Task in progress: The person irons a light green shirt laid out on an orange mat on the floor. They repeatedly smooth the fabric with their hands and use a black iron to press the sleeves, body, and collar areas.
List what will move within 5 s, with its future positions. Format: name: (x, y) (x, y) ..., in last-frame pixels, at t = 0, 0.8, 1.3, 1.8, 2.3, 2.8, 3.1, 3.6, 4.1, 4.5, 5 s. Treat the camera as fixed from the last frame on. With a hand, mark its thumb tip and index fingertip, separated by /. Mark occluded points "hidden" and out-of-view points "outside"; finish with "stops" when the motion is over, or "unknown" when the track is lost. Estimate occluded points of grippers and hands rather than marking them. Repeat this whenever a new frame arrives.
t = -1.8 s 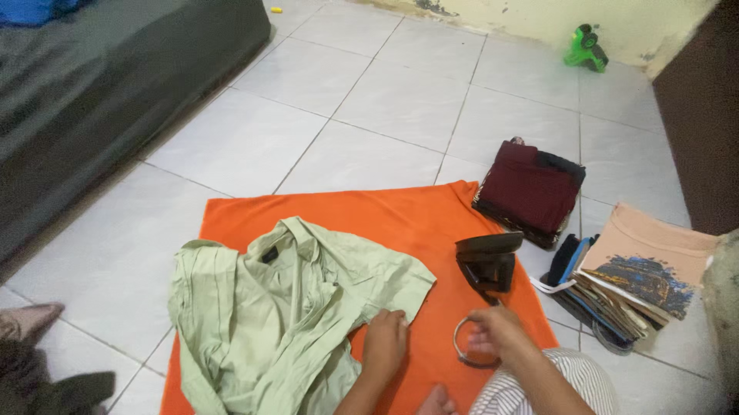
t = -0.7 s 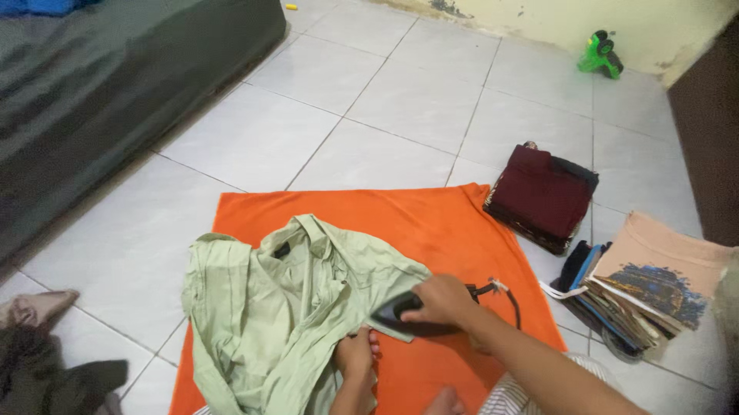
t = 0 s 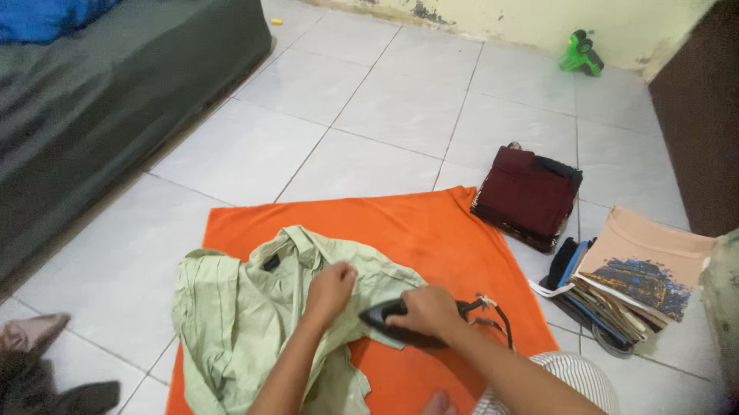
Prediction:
light green shirt: (283, 323) (290, 297) (282, 293) (279, 294) (284, 288) (281, 298) (289, 299) (292, 294) (290, 308) (290, 308) (284, 303)
black iron: (404, 320) (410, 314) (402, 291) (391, 265) (394, 292) (378, 270) (383, 294) (375, 275) (379, 292) (383, 309) (371, 264)
left hand: (351, 275)/(350, 277) (413, 267)/(413, 266) (364, 245)/(358, 241) (340, 244)/(333, 242) (338, 255)/(315, 246) (318, 280)/(301, 253) (292, 289)/(278, 268) (345, 268)/(337, 261) (276, 255)/(272, 249) (286, 256)/(271, 234) (330, 289)/(324, 258)
right hand: (390, 321)/(413, 306) (393, 320)/(416, 307) (384, 287)/(409, 277) (370, 256)/(394, 249) (379, 276)/(399, 275) (365, 248)/(382, 242) (368, 270)/(385, 269) (361, 248)/(378, 249) (360, 268)/(379, 267) (363, 282)/(381, 289) (360, 239)/(375, 236)

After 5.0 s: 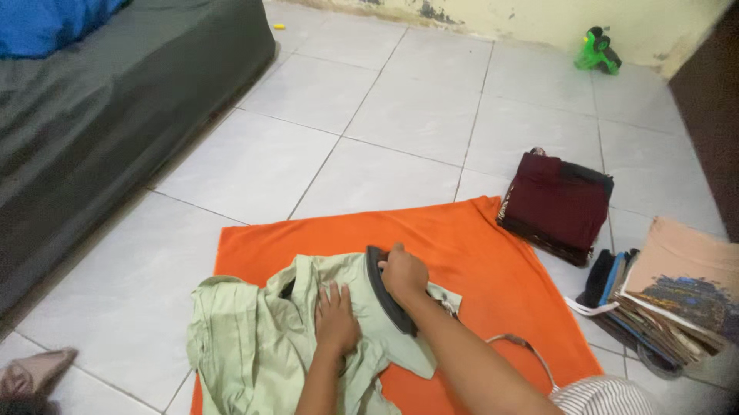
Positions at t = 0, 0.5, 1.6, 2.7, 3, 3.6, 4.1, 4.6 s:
black iron: (395, 290) (456, 339) (437, 286) (446, 311) (427, 322) (421, 361) (418, 307) (471, 295)
left hand: (350, 318)/(342, 284) (356, 308)/(348, 292) (376, 257)/(374, 252) (357, 294)/(349, 265) (357, 292)/(350, 264) (359, 315)/(357, 290) (358, 325)/(359, 289) (362, 319)/(361, 289)
right hand: (382, 264)/(398, 260) (443, 337)/(449, 321) (409, 287)/(428, 279) (428, 300)/(446, 294) (411, 304)/(433, 299) (399, 327)/(418, 326) (394, 277)/(407, 271) (438, 272)/(455, 263)

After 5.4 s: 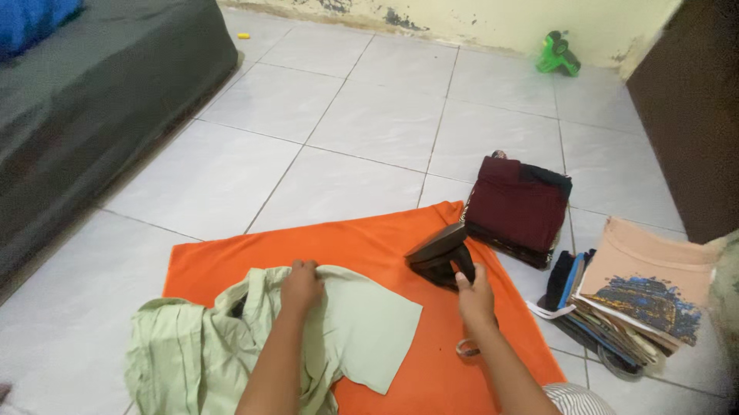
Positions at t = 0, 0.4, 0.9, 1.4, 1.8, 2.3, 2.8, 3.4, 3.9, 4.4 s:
light green shirt: (260, 341) (233, 372) (243, 376) (236, 382) (241, 368) (213, 147) (297, 282) (293, 290) stops
black iron: (442, 257) (417, 287) stops
left hand: (319, 281)/(314, 266) (280, 337)/(279, 321) (259, 373)/(261, 360) (276, 406)/(270, 397) (289, 354)/(296, 343) (180, 185)/(178, 160) (248, 398)/(249, 397) (255, 392)/(245, 391) (327, 389)/(323, 371) outside
right hand: (460, 275)/(466, 267) (340, 366)/(352, 309) (363, 376)/(351, 332) (390, 336)/(391, 328) (364, 297)/(366, 293) (356, 181)/(358, 174) (393, 371)/(386, 358) (368, 320)/(370, 316) (340, 371)/(341, 348) (437, 294)/(473, 289)

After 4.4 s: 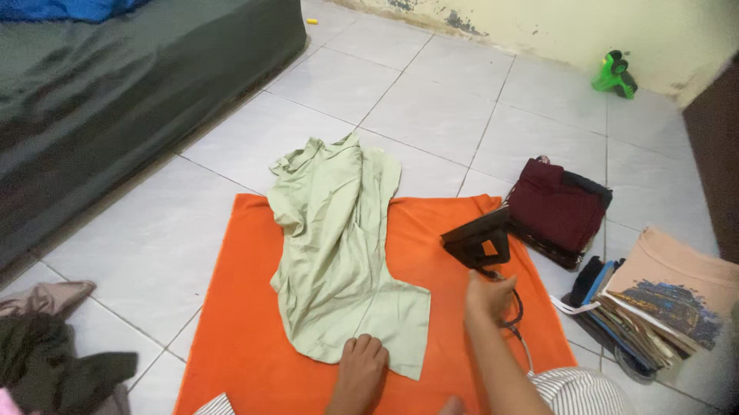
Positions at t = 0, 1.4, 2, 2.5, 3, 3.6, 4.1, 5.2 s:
black iron: (478, 241) (362, 355) (345, 358) (375, 339) (381, 323) (418, 390) (416, 358) (363, 384)
left hand: (381, 367)/(381, 363) (298, 329)/(291, 331) (305, 330)/(298, 331) (297, 333)/(293, 333) (295, 332)/(292, 332) (301, 329)/(291, 332) (312, 341)/(290, 337) (307, 334)/(297, 334)
right hand: (476, 273)/(510, 275) (363, 340)/(375, 336) (347, 322)/(359, 323) (374, 306)/(384, 305) (370, 288)/(380, 292) (402, 333)/(414, 340) (398, 314)/(421, 306) (360, 350)/(381, 335)

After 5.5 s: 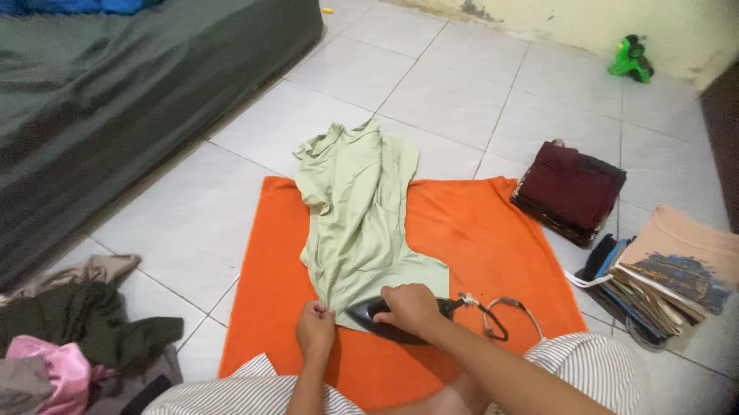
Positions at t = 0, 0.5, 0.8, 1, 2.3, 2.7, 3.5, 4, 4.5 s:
black iron: (395, 317) (435, 296) (436, 292) (432, 294) (387, 310) (386, 302) (444, 314) (496, 232) (494, 230)
left hand: (331, 309)/(323, 310) (385, 325)/(382, 295) (391, 331)/(364, 294) (384, 324)/(359, 288) (308, 292)/(306, 282) (332, 302)/(332, 289) (336, 313)/(337, 296) (314, 276)/(299, 264) (338, 237)/(333, 236)
right hand: (377, 321)/(395, 303) (413, 283)/(435, 276) (416, 280)/(437, 273) (412, 279)/(433, 273) (365, 307)/(385, 295) (363, 295)/(385, 284) (428, 303)/(438, 289) (510, 241)/(505, 240) (501, 251)/(529, 247)

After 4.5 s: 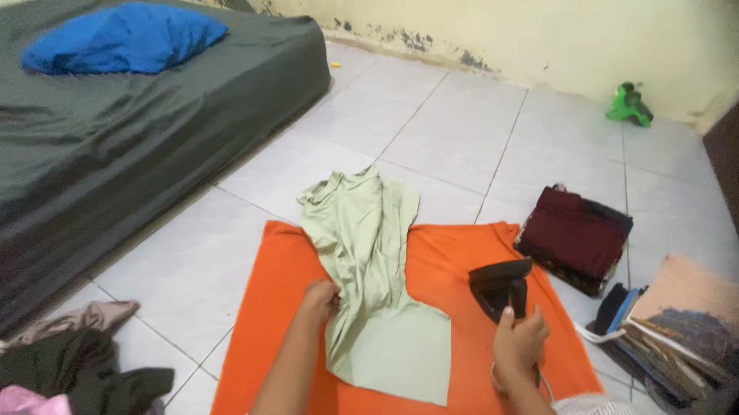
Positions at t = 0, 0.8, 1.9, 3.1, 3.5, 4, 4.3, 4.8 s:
light green shirt: (369, 282) (398, 312) (296, 89) (320, 306) (329, 303) (323, 298) stops
left hand: (338, 288)/(332, 287) outside (221, 200)/(228, 189) (320, 349)/(323, 337) (393, 326)/(394, 316) (434, 329)/(443, 326) (437, 336)/(441, 336) (440, 336)/(439, 333)
right hand: (509, 311)/(540, 308) (368, 376)/(367, 347) (388, 55)/(393, 53) (460, 357)/(466, 364) (452, 346)/(458, 348) (456, 349)/(451, 346) (453, 356)/(445, 352) (436, 362)/(441, 350)

